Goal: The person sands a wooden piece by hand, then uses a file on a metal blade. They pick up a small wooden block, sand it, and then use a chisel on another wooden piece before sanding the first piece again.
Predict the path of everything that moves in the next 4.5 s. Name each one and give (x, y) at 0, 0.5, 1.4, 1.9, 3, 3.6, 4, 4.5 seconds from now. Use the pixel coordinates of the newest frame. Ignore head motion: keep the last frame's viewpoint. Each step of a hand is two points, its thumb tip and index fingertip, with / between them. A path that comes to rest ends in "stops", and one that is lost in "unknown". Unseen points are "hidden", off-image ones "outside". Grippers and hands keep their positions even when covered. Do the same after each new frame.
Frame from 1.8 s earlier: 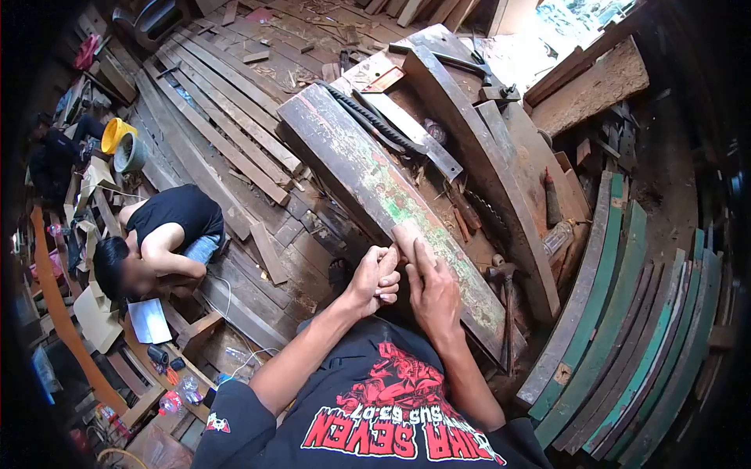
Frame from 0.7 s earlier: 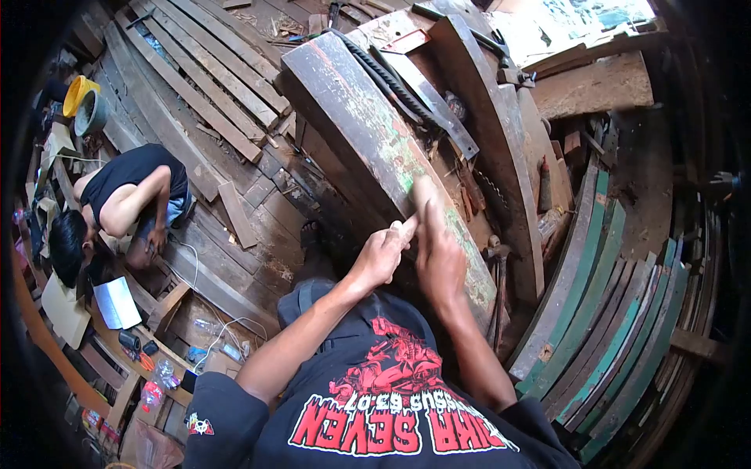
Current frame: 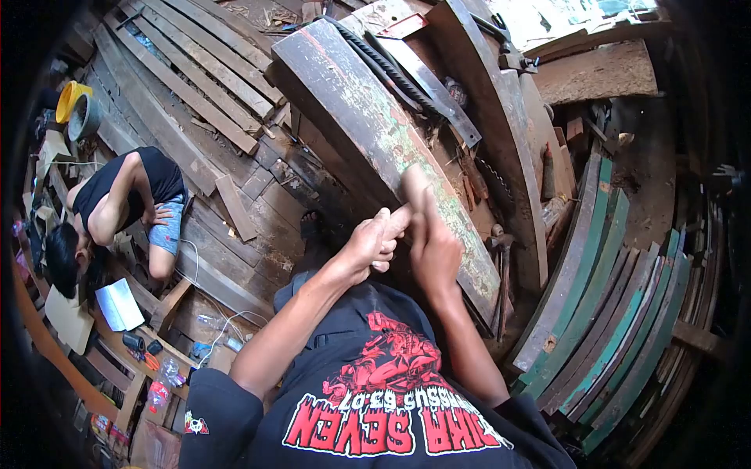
tapered wooden peg: (394, 225) (397, 221) (388, 218) (403, 224) (558, 303) (622, 326) (557, 245) (596, 287)
folded brown sandpaper: (417, 193) (423, 187) (410, 205) (564, 187) (510, 251) stops
left hand: (384, 204)/(398, 231) (389, 206)/(403, 229) (391, 202)/(403, 231) (383, 211)/(405, 244) (552, 321)/(566, 286) (606, 348)/(636, 319) (544, 274)/(560, 236) (575, 312)/(616, 282)
right hand: (418, 216)/(432, 187) (422, 214)/(436, 188) (411, 231)/(427, 200) (554, 208)/(570, 188) (509, 263)/(513, 252) stops

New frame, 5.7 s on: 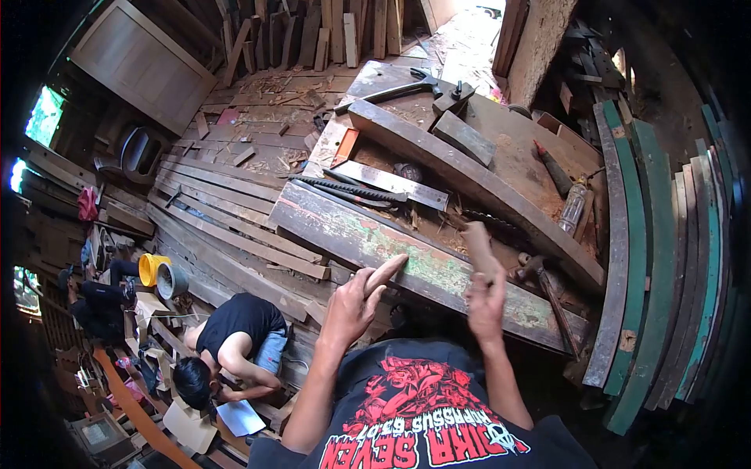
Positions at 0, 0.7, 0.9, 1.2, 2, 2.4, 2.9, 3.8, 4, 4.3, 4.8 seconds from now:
tapered wooden peg: (383, 274) (394, 277) (396, 276) (400, 276) (403, 268) (401, 270) (400, 274) (402, 271) (399, 274) (400, 273) (408, 272)
folded brown sandpaper: (480, 250) (403, 253) (403, 253) (403, 254) (420, 261) (413, 256) (413, 260) (417, 260) (418, 262) (418, 261) (425, 265)
left hand: (381, 290)/(375, 271) (402, 283)/(392, 279) (403, 283)/(390, 282) (408, 283)/(397, 283) (410, 277)/(397, 281) (407, 281)/(395, 283) (407, 285)/(397, 278) (407, 284)/(398, 282) (403, 282)/(395, 279) (407, 285)/(400, 271) (412, 284)/(406, 269)
right hand: (478, 272)/(480, 262) (416, 265)/(415, 250) (416, 264)/(415, 249) (416, 275)/(421, 256) (426, 285)/(429, 267) (419, 278)/(421, 261) (418, 282)/(418, 264) (421, 281)/(422, 265) (425, 286)/(426, 270) (420, 282)/(417, 259) (430, 292)/(425, 266)

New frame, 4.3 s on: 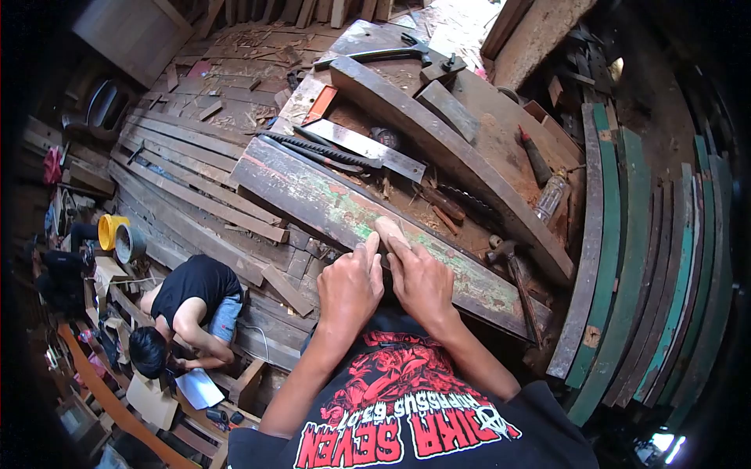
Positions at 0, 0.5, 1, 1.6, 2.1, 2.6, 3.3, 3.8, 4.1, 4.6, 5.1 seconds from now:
tapered wooden peg: (371, 246) (378, 246) (379, 247) (375, 253) (377, 256) (379, 248) (365, 254) (369, 253) (371, 254) (359, 258) (355, 254)
folded brown sandpaper: (391, 234) (399, 239) (402, 241) (400, 244) (394, 245) (390, 237) (380, 236) (379, 238) (379, 237) (369, 237) (371, 232)
left hand: (378, 259)/(370, 243) (383, 258)/(377, 241) (384, 258)/(378, 241) (378, 267)/(374, 247) (386, 268)/(372, 255) (387, 261)/(375, 241) (372, 259)/(365, 256) (372, 262)/(363, 261) (377, 263)/(365, 259) (359, 265)/(359, 251) (361, 256)/(357, 252)
right hand: (392, 257)/(389, 232) (401, 269)/(398, 240) (407, 262)/(423, 231) (402, 270)/(412, 244) (400, 265)/(405, 238) (396, 262)/(399, 234) (390, 260)/(385, 232) (389, 263)/(382, 233) (392, 266)/(384, 233) (383, 262)/(373, 228) (381, 262)/(375, 228)

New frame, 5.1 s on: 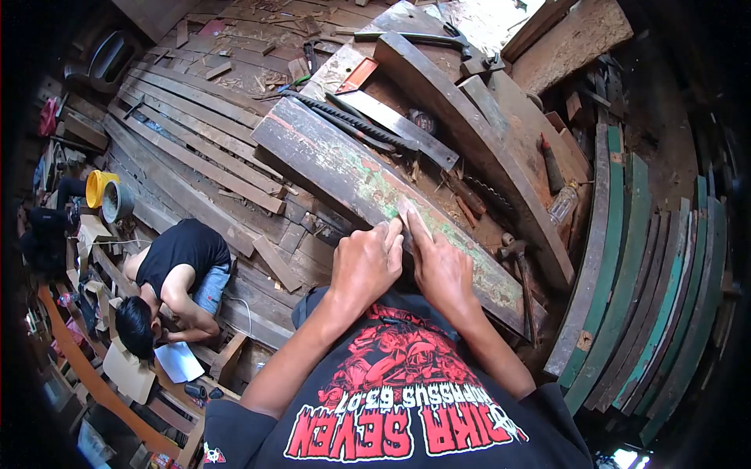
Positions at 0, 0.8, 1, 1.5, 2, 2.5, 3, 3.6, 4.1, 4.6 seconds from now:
tapered wooden peg: (392, 234) (390, 233) (390, 234) (374, 233) (384, 240) (385, 238) (384, 239) (374, 243) (381, 239) (382, 236)
folded brown sandpaper: (407, 215) (409, 219) (409, 220) (426, 206) (399, 211) (399, 211) (397, 208) (388, 211) (395, 211) (398, 206)
left hand: (398, 238)/(393, 233) (395, 240)/(391, 230) (393, 243)/(389, 233) (380, 238)/(391, 222) (390, 248)/(390, 232) (386, 244)/(386, 231) (389, 246)/(388, 235) (381, 243)/(380, 238) stops
right hand: (414, 246)/(412, 210) (420, 255)/(413, 212) (420, 254)/(411, 211) (436, 233)/(440, 202) (405, 237)/(409, 208) (407, 233)/(411, 202) (407, 230)/(409, 201) stops

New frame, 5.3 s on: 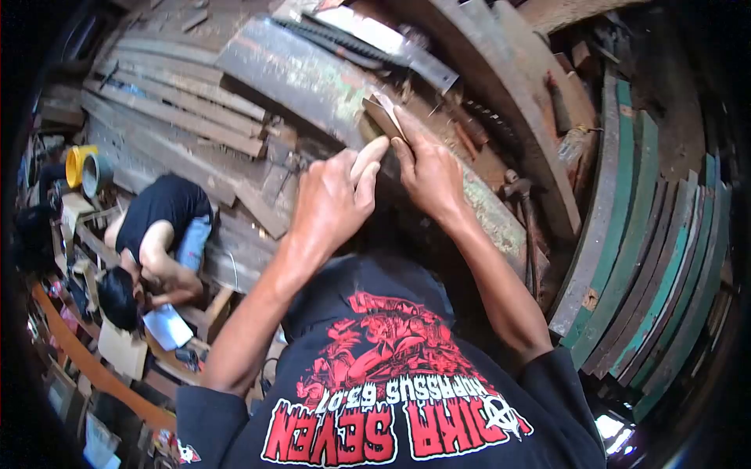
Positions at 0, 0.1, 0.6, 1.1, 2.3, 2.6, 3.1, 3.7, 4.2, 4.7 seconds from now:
tapered wooden peg: (367, 159) (366, 157) (363, 169) (435, 179) (621, 208) (622, 207) (642, 224) (602, 204) (589, 208) (558, 236)
folded brown sandpaper: (384, 118) (421, 80) (434, 195) (515, 184) (507, 194) stops
left hand: (375, 165)/(371, 154) (365, 165)/(354, 169) (359, 189)/(366, 182) (449, 223)/(435, 189) (626, 292)/(603, 173) (626, 289)/(606, 176) (633, 307)/(636, 199) (620, 197)/(591, 213) (601, 175)/(584, 141) (545, 122)/(571, 189)
right hand: (401, 137)/(408, 101) (424, 104)/(441, 72) (437, 214)/(451, 190) (512, 202)/(526, 183) (503, 212)/(516, 196) stops

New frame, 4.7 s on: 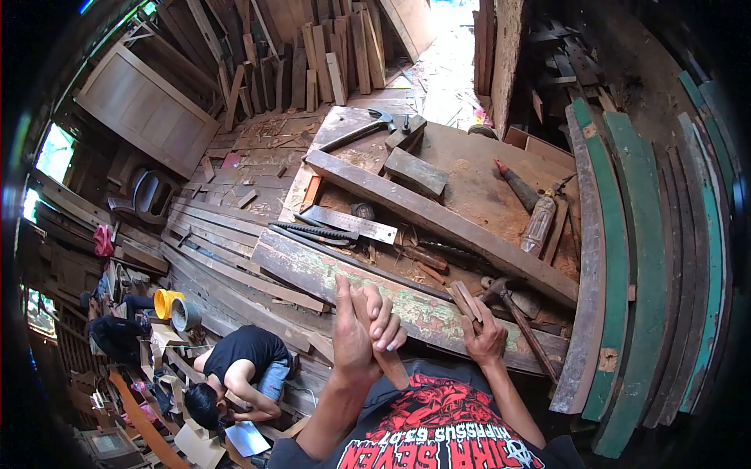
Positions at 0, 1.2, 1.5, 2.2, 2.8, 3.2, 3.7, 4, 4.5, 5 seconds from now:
tapered wooden peg: (379, 339) (398, 320) (360, 312) (370, 323) (374, 331) (374, 328) (371, 326) (373, 328) stops
folded brown sandpaper: (466, 303) (468, 302) (466, 302) (444, 296) (385, 311) (378, 314) (378, 298) (375, 298) (381, 295) (375, 293)
left hand: (340, 278)/(370, 308) (350, 281)/(359, 293) (321, 290)/(329, 303) (374, 317)/(376, 311) (371, 329)/(374, 338) (371, 325)/(375, 332) (364, 321)/(376, 336) (363, 321)/(370, 338) (370, 322)/(379, 341) (371, 325)/(380, 339)
right hand: (465, 318)/(477, 300) (466, 317)/(479, 300) (465, 317)/(478, 299) (452, 313)/(456, 293) (393, 326)/(395, 302) (387, 327)/(383, 297) (385, 317)/(383, 289) (382, 318)/(379, 294) (387, 314)/(386, 291) (384, 312)/(383, 289)

